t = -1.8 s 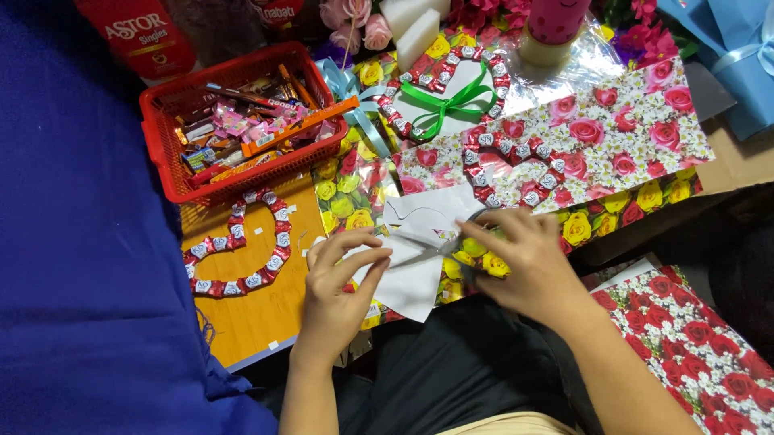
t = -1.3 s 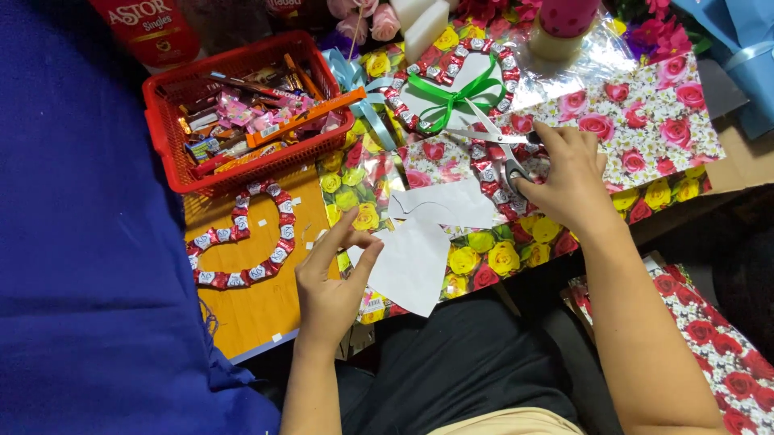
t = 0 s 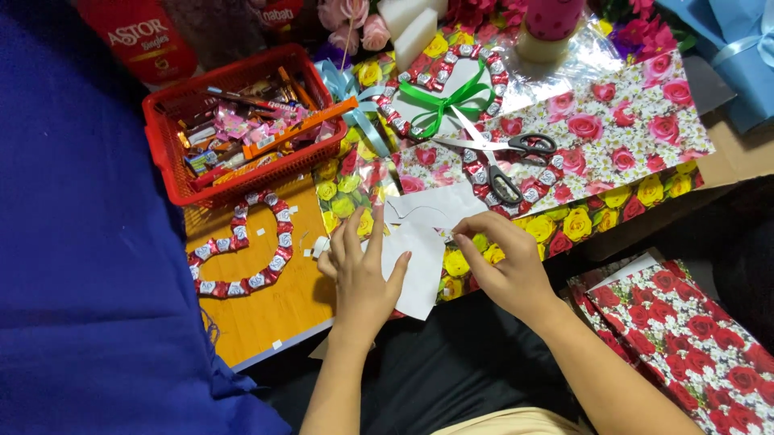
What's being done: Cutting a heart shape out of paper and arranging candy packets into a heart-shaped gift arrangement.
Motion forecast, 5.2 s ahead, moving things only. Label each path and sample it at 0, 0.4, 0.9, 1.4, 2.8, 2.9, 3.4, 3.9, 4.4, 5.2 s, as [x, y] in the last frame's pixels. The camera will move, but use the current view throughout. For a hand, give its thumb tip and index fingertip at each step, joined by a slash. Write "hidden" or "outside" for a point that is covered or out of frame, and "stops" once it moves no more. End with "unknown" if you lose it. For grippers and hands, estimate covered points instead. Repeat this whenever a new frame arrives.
white paper heart cutout: [411, 266] [412, 265] [408, 266] [405, 269] [418, 293] [418, 295] [419, 295] [420, 289] [429, 274] [425, 273]
left hand: [406, 252]/[382, 210] [415, 261]/[394, 236] [412, 261]/[386, 229] [404, 254]/[390, 226] [407, 264]/[427, 267] [405, 265]/[417, 282] [409, 266]/[414, 283] [411, 266]/[419, 279] [412, 268]/[429, 265] [401, 254]/[411, 265]
right hand: [460, 239]/[452, 234] [472, 237]/[467, 232] [454, 247]/[453, 226] [449, 250]/[448, 226] [427, 261]/[427, 254] [424, 265]/[422, 257] [417, 256]/[423, 257] [416, 251]/[421, 257] [416, 256]/[426, 239] [433, 270]/[441, 207]

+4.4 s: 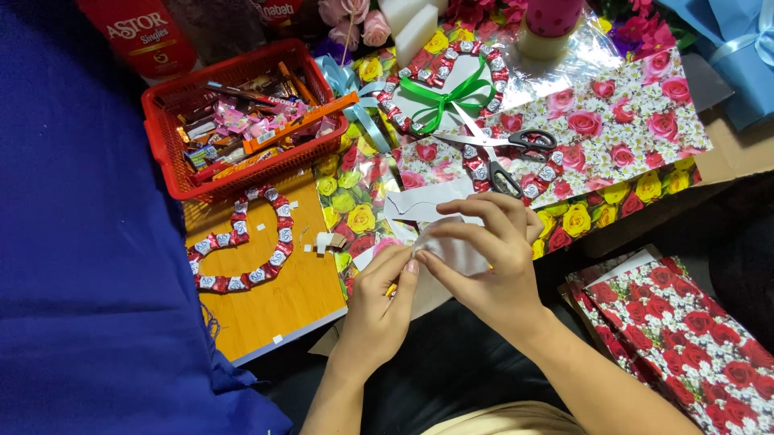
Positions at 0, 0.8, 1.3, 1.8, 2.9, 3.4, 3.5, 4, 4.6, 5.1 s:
black-handled scissors: [489, 144] [489, 144] [489, 144] [489, 144] [486, 144] [486, 142] [487, 142] [523, 134] [461, 216] [451, 219]
white paper heart cutout: [433, 266] [434, 267] [433, 272] [424, 259] [414, 257] stops
small roll of white tape: [330, 242] [330, 242] [330, 242] [335, 243] [380, 253] [381, 246] [376, 249] [364, 248] [403, 272] [406, 273]
left hand: [415, 262]/[431, 259] [403, 248]/[412, 259] [403, 251]/[409, 259] [353, 248]/[332, 228] [391, 259]/[391, 239] [380, 251]/[380, 240] [368, 244]/[379, 238] [362, 246]/[370, 239] [419, 275]/[404, 261] [426, 285]/[422, 266]
right hand: [418, 250]/[429, 232] [434, 264]/[443, 201] [433, 264]/[439, 204] [438, 235]/[444, 197] [502, 200]/[506, 142] [513, 179]/[511, 136] [516, 180]/[515, 132] [533, 161]/[534, 116] [431, 271]/[436, 226] [423, 273]/[428, 232]

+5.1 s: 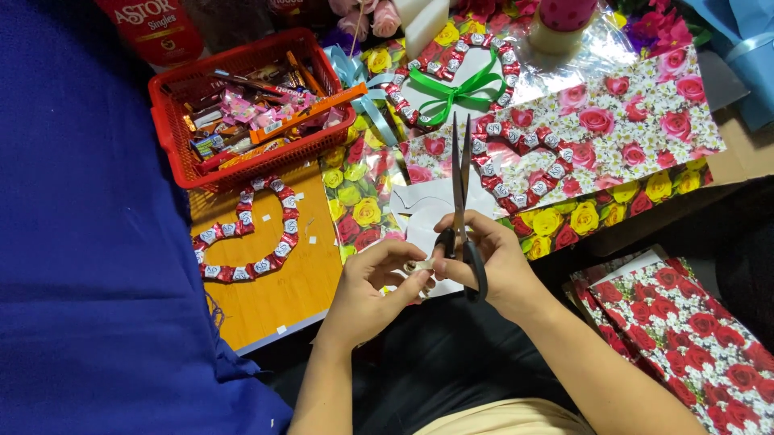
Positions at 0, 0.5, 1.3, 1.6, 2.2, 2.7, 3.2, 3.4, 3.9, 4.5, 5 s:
black-handled scissors: [460, 215] [461, 213] [418, 276] [418, 275] [421, 272] [417, 267] [421, 258] [423, 248] [435, 236] [428, 239] [487, 170]
small roll of white tape: [414, 268] [400, 271] [365, 274] [368, 274] [370, 270] [375, 265] [359, 258] [353, 255] [341, 250] hidden hidden
left hand: [432, 280]/[428, 261] [412, 260]/[426, 263] [390, 259]/[393, 261] [393, 260]/[398, 260] [390, 258]/[394, 259] [390, 255]/[396, 258] [370, 250]/[389, 262] [356, 249]/[373, 251] [344, 250]/[350, 217] [408, 244]/[396, 234] [354, 229]/[354, 210]
right hand: [429, 268]/[435, 228] [431, 260]/[437, 223] [424, 330]/[409, 288] [422, 327]/[410, 288] [423, 321]/[416, 291] [421, 316]/[416, 287] [419, 302]/[417, 274] [428, 292]/[428, 256] [437, 268]/[443, 225] [452, 267]/[440, 216] [501, 215]/[510, 151]

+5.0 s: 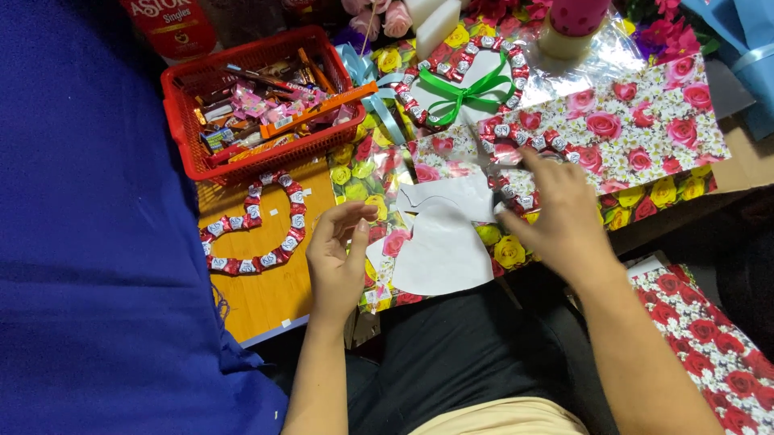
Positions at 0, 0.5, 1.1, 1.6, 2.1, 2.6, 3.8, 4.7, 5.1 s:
black-handled scissors: [498, 169] [529, 153] stops
left hand: [364, 224]/[366, 204] [374, 225]/[371, 204] [407, 244]/[413, 203] [391, 240]/[418, 203] [433, 258]/[409, 247] [439, 255]/[409, 240] [427, 239]/[426, 217] [413, 245]/[411, 201] [414, 244]/[411, 198]
right hand: [509, 215]/[520, 152] [539, 188]/[555, 127] [445, 229]/[438, 210] [439, 229]/[435, 215] [474, 213]/[469, 207] [474, 223]/[470, 213] [454, 236]/[447, 207] [432, 239]/[449, 228] [428, 238]/[447, 228]

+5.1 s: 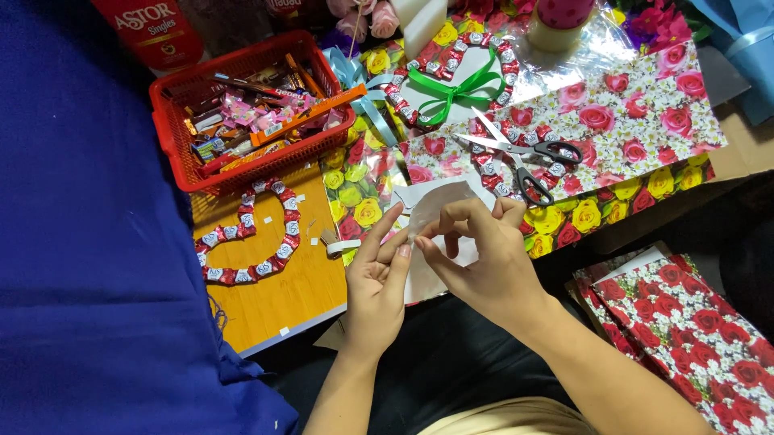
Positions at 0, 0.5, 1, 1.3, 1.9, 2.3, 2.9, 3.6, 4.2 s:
small roll of white tape: [337, 244] [337, 244] [337, 244] [337, 244] [337, 244] [337, 247] [342, 244] [366, 235] [357, 236]
left hand: [404, 249]/[399, 202] [404, 246]/[399, 200] [412, 250]/[406, 203] [404, 246]/[396, 202] [407, 242]/[389, 202] [353, 234]/[332, 213] [343, 252]/[339, 233] [366, 242]/[366, 229] [366, 242]/[360, 233]
right hand: [417, 243]/[434, 232] [418, 237]/[438, 233] [422, 233]/[438, 228] [425, 230]/[457, 202] [452, 233]/[472, 185] [456, 222]/[452, 193] [467, 214]/[460, 197] [535, 180]/[541, 148] [537, 186]/[538, 138]

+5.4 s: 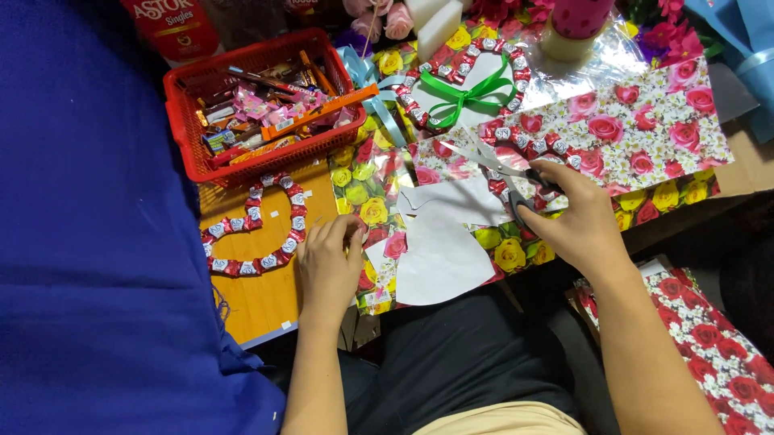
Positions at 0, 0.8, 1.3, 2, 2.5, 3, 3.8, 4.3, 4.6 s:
black-handled scissors: [505, 172] [567, 110] [559, 116] stops
white paper heart cutout: [440, 256] [443, 253] [439, 252] [433, 251] [428, 254] [425, 255] [461, 221] [458, 233] [457, 233]
red candy heart ring: [528, 164] [528, 164] [528, 164] [532, 156] [427, 250] [430, 257] [464, 222] [458, 231] [457, 232]
left hand: [360, 230]/[361, 226] [436, 256]/[411, 228] [407, 234]/[388, 218] [390, 234]/[391, 210] [372, 217]/[406, 217] [418, 261]/[396, 202] [430, 249]/[429, 247] [420, 243]/[417, 251] [421, 240]/[417, 249]
right hand: [519, 210]/[531, 163] [569, 141]/[598, 101] [500, 212]/[507, 186] [543, 182]/[529, 146] [463, 293]/[438, 296] [476, 256]/[471, 206] [517, 209]/[515, 196] [514, 205]/[510, 204] [517, 208]/[507, 213]

